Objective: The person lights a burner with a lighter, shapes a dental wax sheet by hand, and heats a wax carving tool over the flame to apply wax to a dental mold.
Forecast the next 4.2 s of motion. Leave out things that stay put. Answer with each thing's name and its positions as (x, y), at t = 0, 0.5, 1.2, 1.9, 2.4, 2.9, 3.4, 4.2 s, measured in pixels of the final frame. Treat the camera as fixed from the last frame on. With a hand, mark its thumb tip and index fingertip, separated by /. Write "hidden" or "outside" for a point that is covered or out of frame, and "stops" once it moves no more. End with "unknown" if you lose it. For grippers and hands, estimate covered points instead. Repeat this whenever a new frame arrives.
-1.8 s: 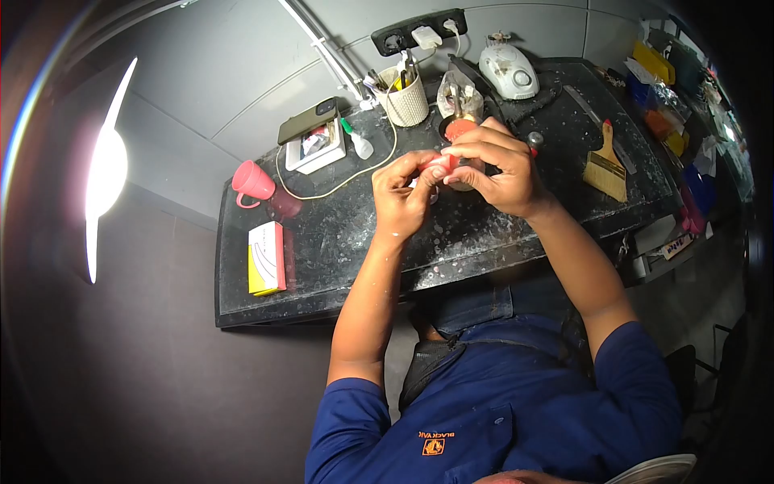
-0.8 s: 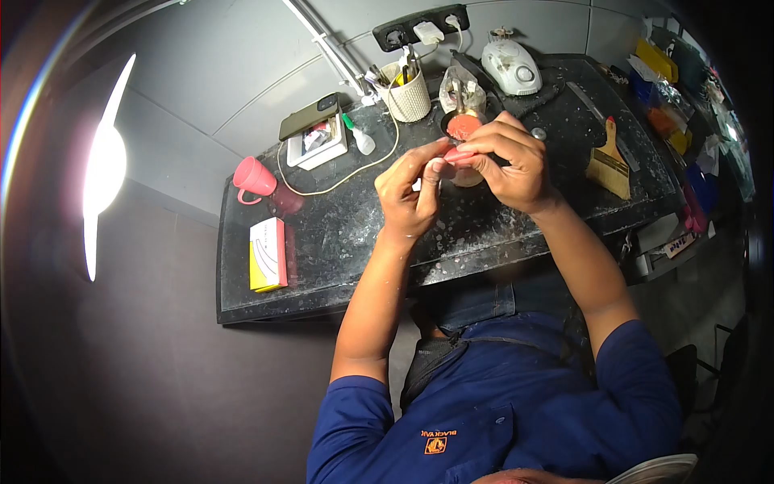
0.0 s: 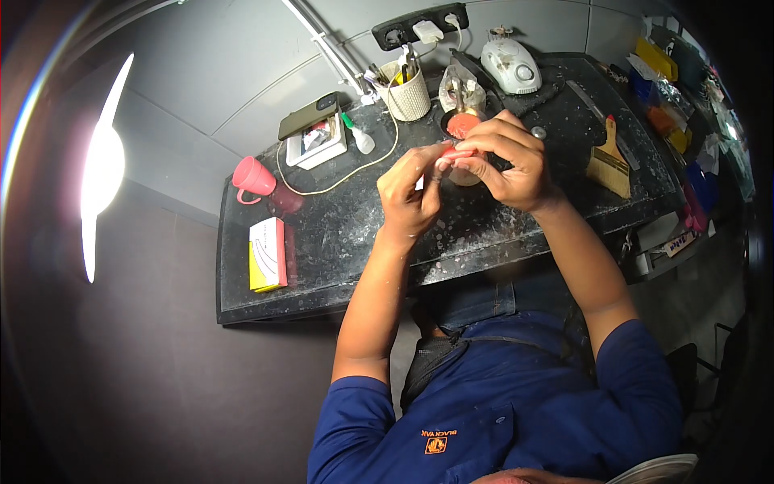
small folded pink wax piece: (458, 154) (454, 151) (457, 126) stops
left hand: (445, 160)/(447, 147) (439, 157)/(438, 143) (435, 149)/(424, 127) stops
right hand: (462, 161)/(467, 149) (472, 157)/(473, 144) (478, 135)/(482, 128) (477, 132)/(473, 124) (479, 128)/(478, 118) (541, 96)/(521, 106) (534, 98)/(516, 110) (531, 99)/(515, 114)

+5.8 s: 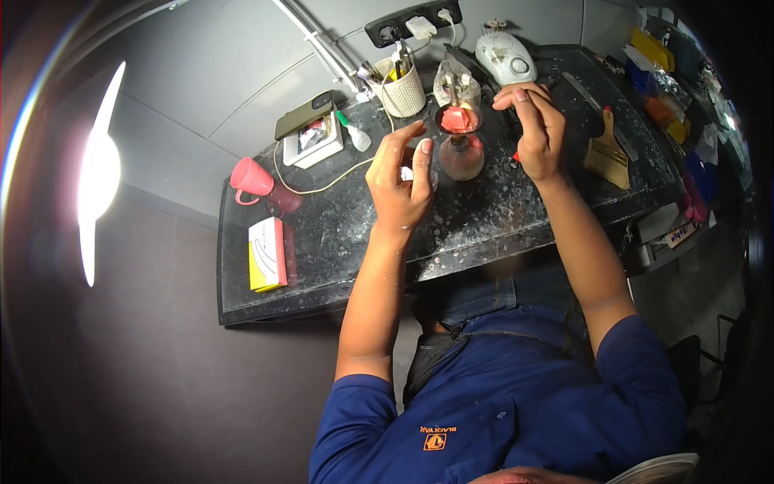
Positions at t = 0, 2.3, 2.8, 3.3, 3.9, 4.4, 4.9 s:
left hand: (426, 142)/(419, 126) (427, 143)/(419, 129) (428, 143)/(419, 128) (427, 143)/(421, 128) (427, 144)/(421, 127) (417, 141)/(413, 127) (302, 118)/(305, 117)

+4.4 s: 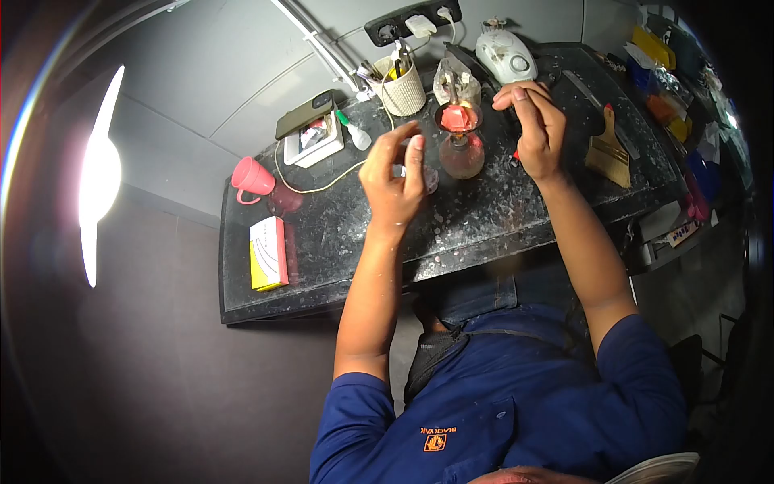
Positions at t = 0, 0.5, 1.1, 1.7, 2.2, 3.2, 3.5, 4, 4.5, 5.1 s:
left hand: (417, 140)/(413, 126) (302, 118)/(305, 117) (311, 127)/(310, 126) (313, 131)/(318, 130) (307, 129)/(307, 129) (317, 121)/(317, 119) (319, 122)/(317, 116) (320, 122)/(317, 122) stops

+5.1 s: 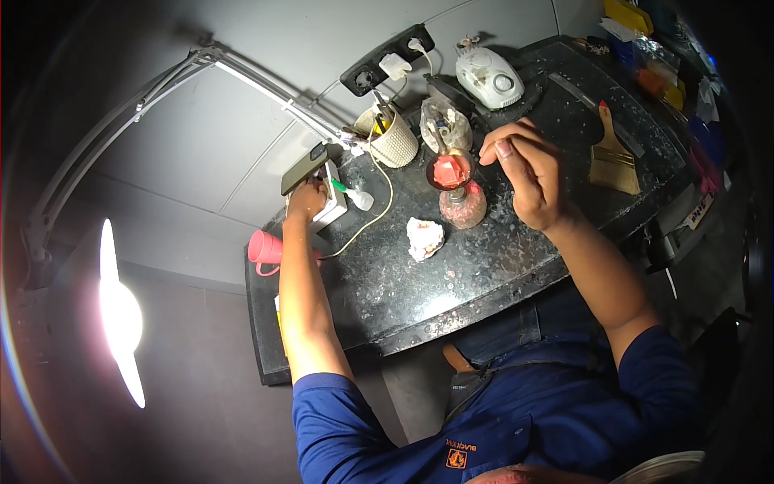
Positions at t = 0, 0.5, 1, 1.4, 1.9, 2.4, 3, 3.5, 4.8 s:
pink dental wax sheet: hidden hidden hidden hidden hidden (306, 196) (354, 203) (428, 246) (401, 418)
left hand: (322, 185)/(319, 183) (321, 182)/(319, 189) (322, 181)/(318, 189) (323, 183)/(317, 188) (314, 183)/(310, 186) (291, 185)/(294, 187) (315, 229)/(324, 209) (385, 266)/(396, 242) (379, 410)/(376, 408)
right hand: (503, 146)/(497, 160) (500, 143)/(497, 161) (503, 143)/(500, 160) (501, 147)/(500, 163) (503, 145)/(502, 161) (504, 142)/(504, 161) (490, 185)/(495, 168) (447, 270)/(435, 225) (413, 417)/(404, 407)

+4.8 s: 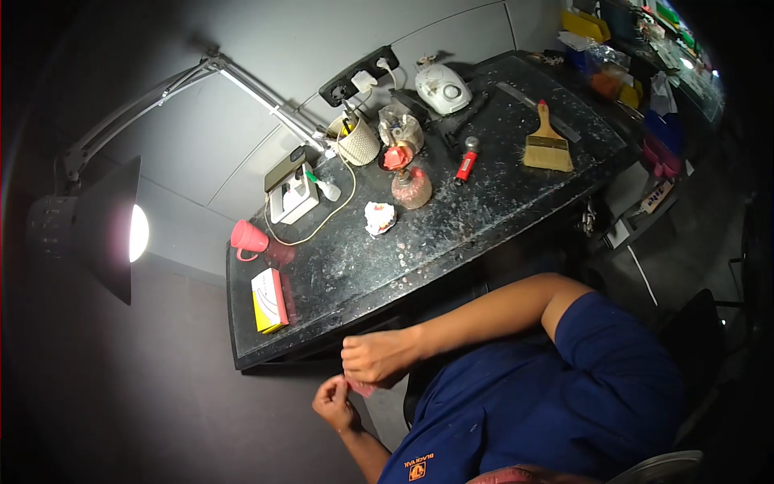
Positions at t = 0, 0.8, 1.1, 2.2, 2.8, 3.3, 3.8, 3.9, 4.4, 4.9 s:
pink dental wax sheet: (360, 386) (380, 367) (394, 334) (506, 186) (462, 173) (393, 159) stops
left hand: (341, 381)/(338, 378) (399, 373)/(358, 336) (411, 347)/(380, 312) (502, 188)/(499, 185) (430, 212)/(441, 210) (360, 234)/(364, 231) (361, 235)/(363, 231) (361, 234)/(362, 231) (364, 235)/(358, 228) (367, 236)/(362, 230)
right hand: (370, 380)/(361, 369) (393, 372)/(377, 348) (412, 344)/(399, 316) (518, 189)/(521, 178) (472, 170)/(470, 167) (398, 167)/(391, 154) (501, 162)/(498, 142) (532, 168)/(530, 141) (562, 218)/(566, 186) (527, 243)/(553, 234)

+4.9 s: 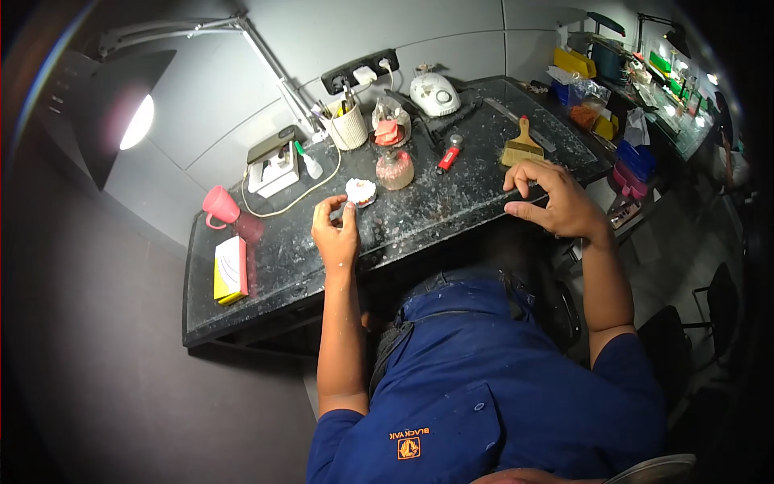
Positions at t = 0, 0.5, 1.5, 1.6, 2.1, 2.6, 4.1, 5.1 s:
left hand: (348, 205)/(344, 199) (273, 308)/(240, 215) (444, 479)/(484, 381) (460, 472)/(505, 392) (538, 386)/(559, 343) (533, 333)/(543, 272) (414, 298)/(416, 241) (417, 261)/(415, 235)
right hand: (510, 203)/(534, 197) (524, 268)/(490, 193) (614, 348)/(620, 317) (608, 316)/(612, 291) (651, 222)/(649, 217) (658, 235)/(656, 244) (606, 254)/(622, 228) (574, 183)/(578, 127)

